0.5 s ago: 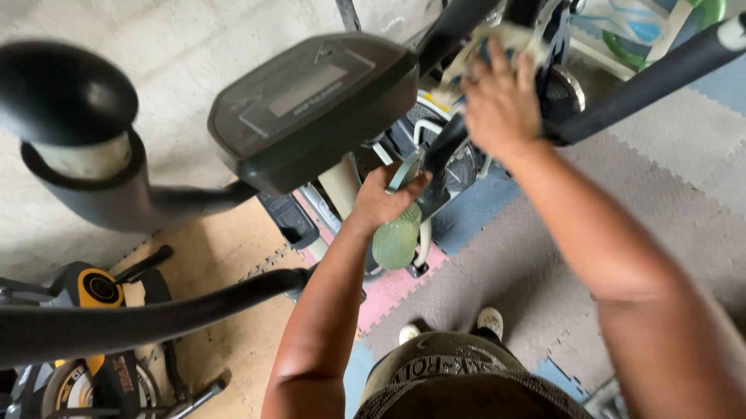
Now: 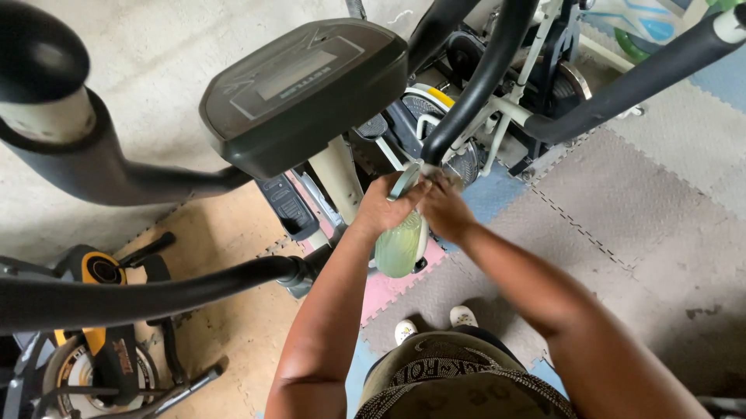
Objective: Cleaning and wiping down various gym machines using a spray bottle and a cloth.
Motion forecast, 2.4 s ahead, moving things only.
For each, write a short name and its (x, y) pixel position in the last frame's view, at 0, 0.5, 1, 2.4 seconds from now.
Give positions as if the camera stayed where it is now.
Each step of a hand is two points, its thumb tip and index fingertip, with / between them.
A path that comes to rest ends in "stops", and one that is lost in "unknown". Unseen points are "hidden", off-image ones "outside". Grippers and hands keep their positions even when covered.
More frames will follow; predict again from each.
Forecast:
green spray bottle: (397, 242) (427, 278) (451, 271) (462, 270)
beige and blue cloth: (437, 177) (469, 234) (453, 218) (451, 187)
left hand: (426, 187)/(415, 179) (435, 226)/(421, 229) (448, 220)/(427, 231) (446, 224)/(441, 234)
right hand: (426, 202)/(416, 186) (469, 233)/(466, 230) (459, 221)/(457, 209) (448, 203)/(456, 161)

